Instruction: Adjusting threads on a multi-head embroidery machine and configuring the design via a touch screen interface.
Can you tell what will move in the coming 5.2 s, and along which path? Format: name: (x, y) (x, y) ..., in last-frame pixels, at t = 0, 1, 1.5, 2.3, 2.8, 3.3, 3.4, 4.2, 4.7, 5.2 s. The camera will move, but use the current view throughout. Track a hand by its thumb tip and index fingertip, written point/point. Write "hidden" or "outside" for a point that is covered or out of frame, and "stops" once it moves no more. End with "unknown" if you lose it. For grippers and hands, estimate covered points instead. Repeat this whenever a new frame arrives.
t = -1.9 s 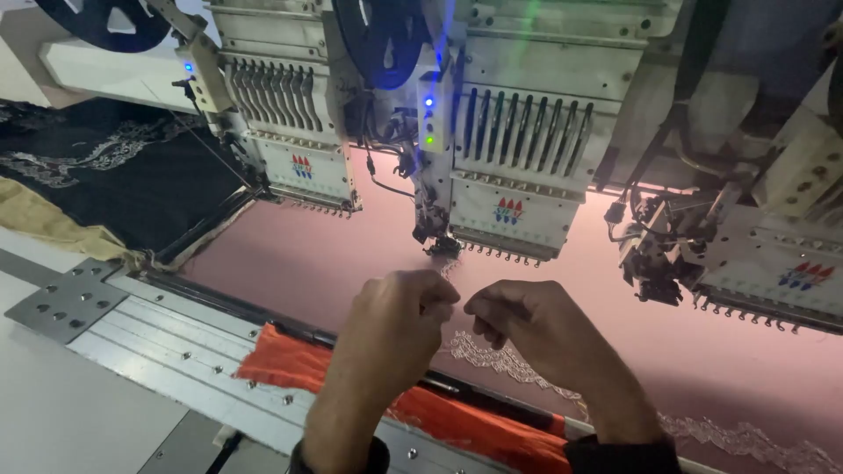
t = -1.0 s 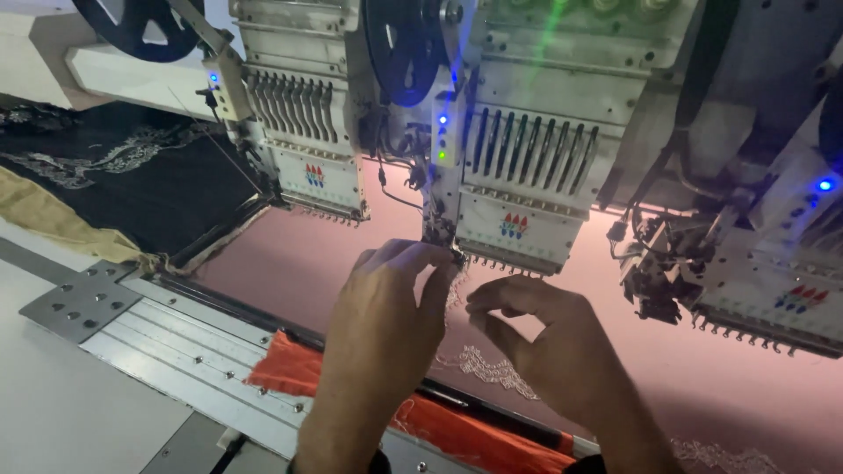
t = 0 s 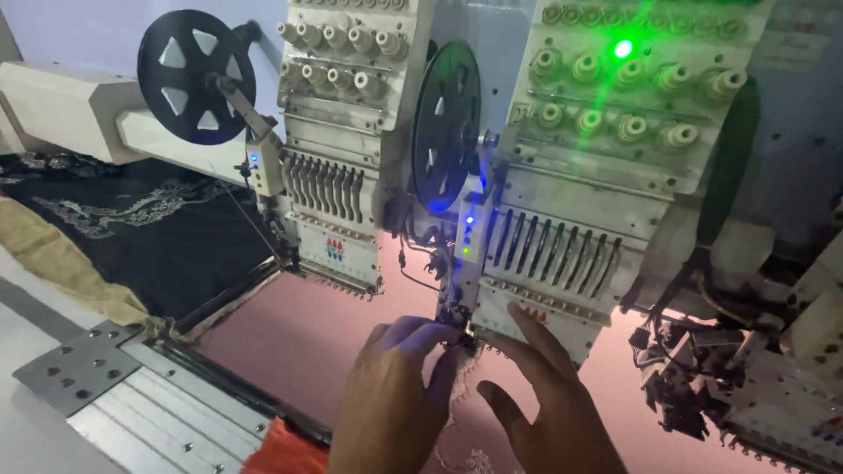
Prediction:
left hand: (459, 351)/(459, 333) (436, 193)/(440, 188) (393, 237)/(395, 224) (388, 397)/(390, 403) outside outside outside unknown
right hand: (484, 386)/(484, 331) (454, 351)/(458, 314) (456, 353)/(456, 311) (435, 416)/(436, 435) outside outside outside unknown

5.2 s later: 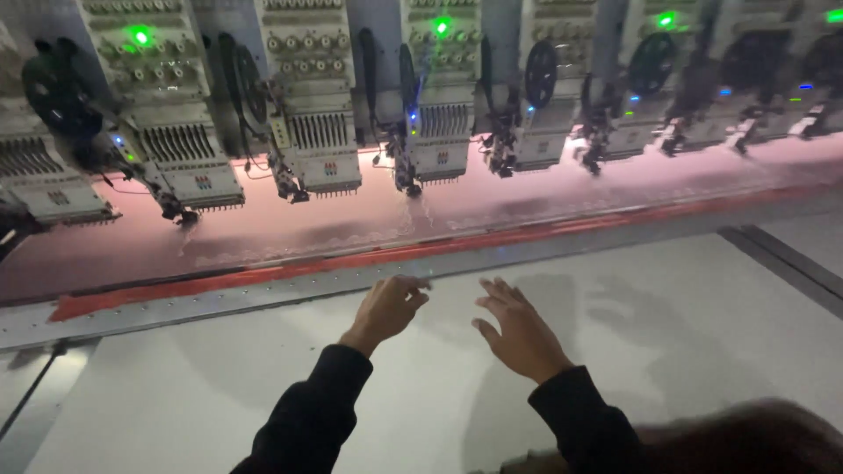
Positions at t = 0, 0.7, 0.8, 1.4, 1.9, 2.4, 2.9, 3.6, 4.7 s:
left hand: (425, 297)/(427, 285) (437, 214)/(435, 214) (435, 210)/(437, 218) (423, 216)/(425, 213) (408, 220)/(411, 222) (413, 228)/(412, 229) (403, 206)/(404, 214) (405, 225)/(408, 230) (405, 225)/(411, 227)
right hand: (475, 320)/(475, 302) (474, 228)/(469, 215) (472, 224)/(467, 209) (469, 234)/(464, 226) (466, 229)/(461, 227) (460, 236)/(456, 231) (461, 232)/(460, 233) (469, 236)/(464, 241) (459, 259)/(453, 248)

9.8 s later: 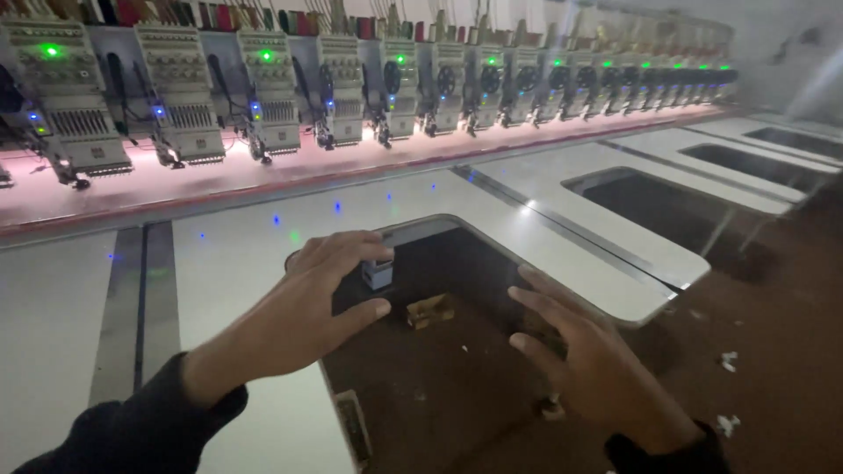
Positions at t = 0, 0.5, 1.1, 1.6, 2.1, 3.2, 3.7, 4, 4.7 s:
tuft of red thread: hidden hidden hidden hidden hidden (118, 266) (148, 295) (191, 281) hidden
left hand: (385, 302)/(390, 258) outside unknown
right hand: (518, 341)/(511, 291) outside unknown

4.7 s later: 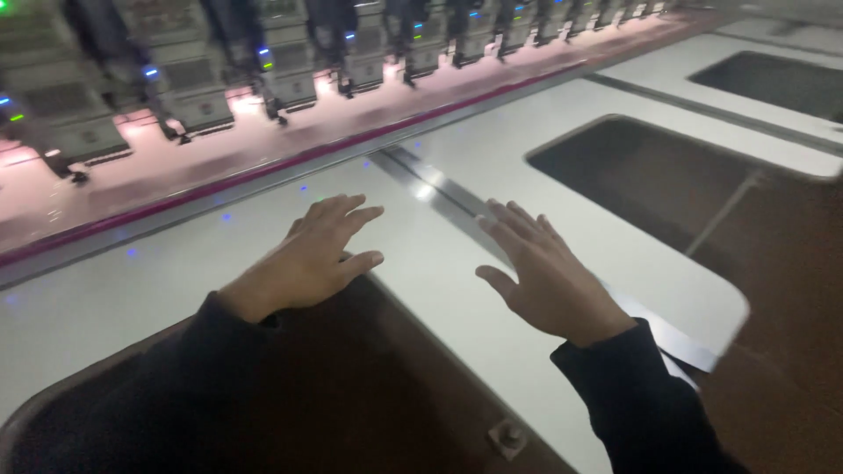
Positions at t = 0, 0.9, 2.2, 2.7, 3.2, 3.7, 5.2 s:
left hand: (383, 252)/(379, 215) (752, 181)/(746, 155) (670, 92)/(652, 81) (589, 67)/(572, 59) (504, 67)/(493, 55) (438, 83)/(422, 75) (429, 100)/(423, 94)
right hand: (483, 273)/(474, 218) (802, 210)/(802, 174) (691, 99)/(677, 82) (602, 70)/(590, 58) (516, 62)/(506, 55) (451, 81)/(444, 71) (416, 86)/(415, 89)

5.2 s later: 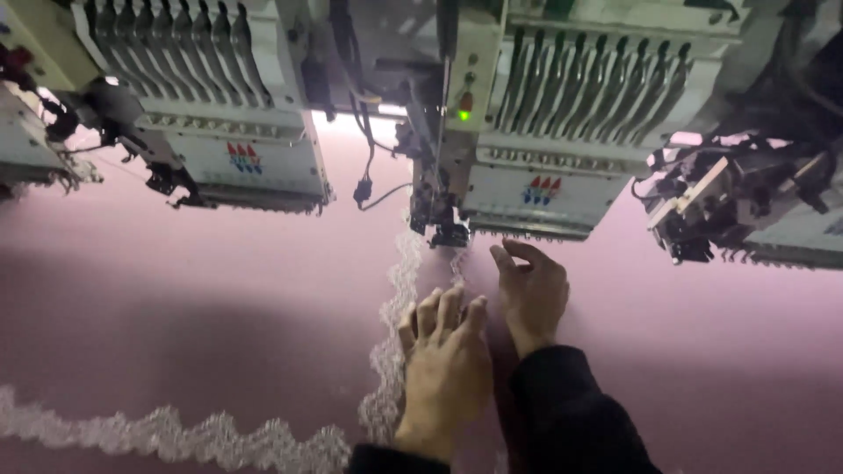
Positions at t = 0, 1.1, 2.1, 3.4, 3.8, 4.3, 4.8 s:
left hand: (484, 340)/(484, 303) (490, 330)/(521, 322) (479, 326)/(503, 327) (484, 345)/(491, 318) (490, 366)/(492, 381) (584, 416)/(629, 373) outside/(779, 450)
right hand: (498, 248)/(504, 243) (505, 223)/(534, 223) (506, 304)/(498, 298) (555, 376)/(572, 323) (730, 417)/(762, 373) (773, 446)/(783, 386) outside

